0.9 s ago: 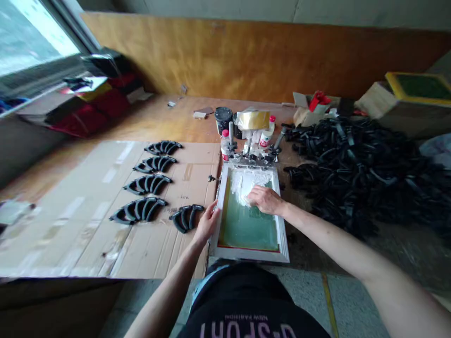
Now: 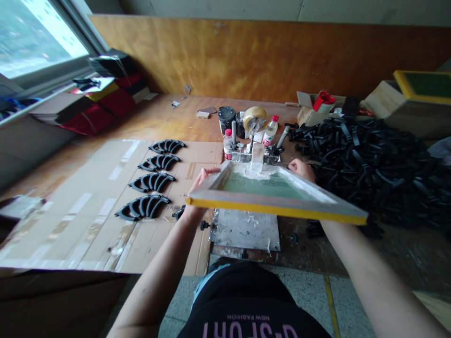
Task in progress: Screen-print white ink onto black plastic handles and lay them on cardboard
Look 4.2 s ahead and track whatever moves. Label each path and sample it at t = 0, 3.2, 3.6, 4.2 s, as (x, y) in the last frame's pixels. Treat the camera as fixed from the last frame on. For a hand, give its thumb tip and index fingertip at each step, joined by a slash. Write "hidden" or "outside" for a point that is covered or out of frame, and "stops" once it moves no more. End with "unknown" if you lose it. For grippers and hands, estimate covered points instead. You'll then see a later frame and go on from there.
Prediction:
aluminium screen-printing frame with green mesh: (259, 188) (268, 164) stops
clear plastic bottle with red cap: (228, 144) hidden (218, 217) (250, 227)
white folded tissue: hidden (291, 210) (277, 206) (277, 218)
right hand: (288, 166)/(286, 166) (304, 200)/(295, 202) (290, 201)/(279, 202) (289, 213)/(276, 214)

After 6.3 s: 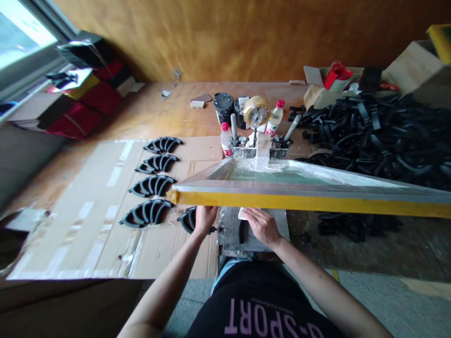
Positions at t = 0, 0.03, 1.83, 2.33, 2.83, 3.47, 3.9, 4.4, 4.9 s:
white folded tissue: (244, 213) (246, 211) hidden hidden (274, 142) stops
black plastic handle: (242, 231) (242, 231) (238, 232) hidden hidden (315, 166) stops
left hand: (221, 201)/(219, 200) (225, 207)/(222, 207) (239, 235)/(237, 232) unknown
right hand: (250, 220)/(239, 215) (248, 221)/(237, 216) (293, 148)/(293, 146) (305, 180)/(306, 174) (332, 192)/(327, 186) (413, 85)/(403, 81) (399, 71)/(398, 58) (389, 71)/(388, 58) (390, 69)/(388, 57)

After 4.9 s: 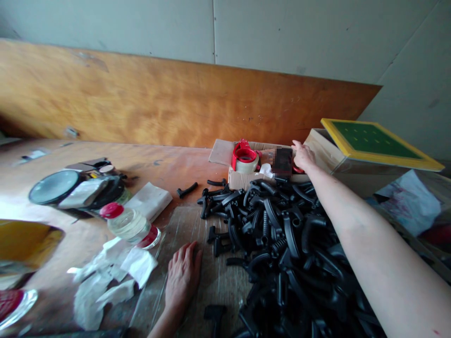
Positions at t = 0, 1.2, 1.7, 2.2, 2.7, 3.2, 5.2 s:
bunch of black plastic handles: (217, 204) (217, 204) (217, 204) (213, 199) (213, 215) (217, 289) (238, 229)
left hand: (199, 255)/(196, 245) (199, 254)/(196, 244) (193, 215)/(194, 209) (195, 192)/(192, 190) (207, 204)/(204, 201) (205, 285)/(208, 283) (229, 227)/(227, 219)
right hand: (297, 153)/(292, 141) (298, 155)/(290, 143) (225, 186)/(217, 184) (209, 192)/(212, 182) (206, 203)/(208, 201) (208, 281)/(213, 280) unknown

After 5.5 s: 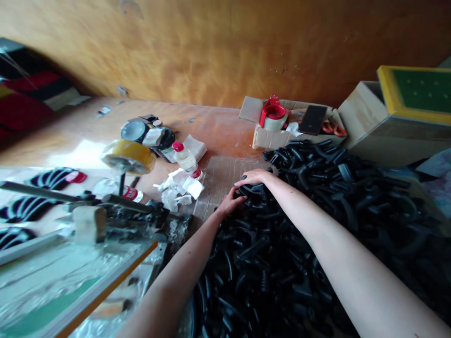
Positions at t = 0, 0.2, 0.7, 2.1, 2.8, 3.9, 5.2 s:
aluminium screen-printing frame with green mesh: (60, 282) (60, 282) (60, 282) (60, 282) (39, 301) (103, 323) hidden
bunch of black plastic handles: (251, 195) (246, 218) (236, 293) hidden hidden hidden hidden
left hand: (245, 197)/(243, 188) (240, 221)/(239, 210) (235, 303)/(236, 279) outside unknown
right hand: (233, 190)/(241, 183) (225, 213)/(234, 205) (226, 299)/(234, 262) (55, 321)/(64, 300) outside/(44, 328) (86, 290)/(94, 279) (112, 298)/(127, 288)

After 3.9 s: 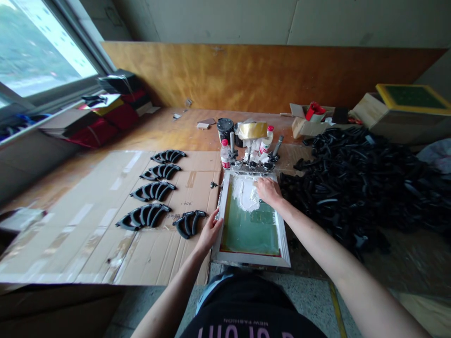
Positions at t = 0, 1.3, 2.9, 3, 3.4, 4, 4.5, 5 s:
aluminium screen-printing frame with green mesh: (251, 219) hidden (258, 170) (258, 170) (258, 191) (252, 216) stops
small ink-covered squeegee: (256, 186) hidden hidden hidden hidden hidden (249, 202) (247, 192)
right hand: (259, 187)/(257, 186) (276, 187)/(277, 187) (257, 205)/(253, 202) (254, 204)/(251, 202) (249, 209)/(247, 203) (281, 178)/(281, 169) (255, 201)/(254, 203) (251, 194)/(248, 190)

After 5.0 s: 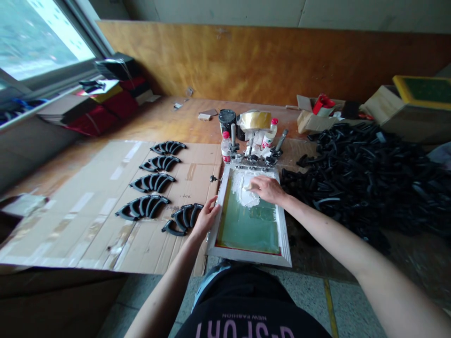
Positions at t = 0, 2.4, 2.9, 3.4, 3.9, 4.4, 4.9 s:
aluminium screen-printing frame with green mesh: (249, 215) (254, 206) (249, 213) (249, 214) (268, 174) (277, 149) (277, 149)
black plastic handle: hidden hidden hidden hidden (254, 196) (222, 221) (167, 253)
left hand: (220, 206)/(218, 198) (207, 188)/(218, 191) (221, 212)/(218, 205) (220, 212)/(217, 203) (205, 163)/(218, 166) (213, 219)/(223, 223) (161, 248)/(172, 257)

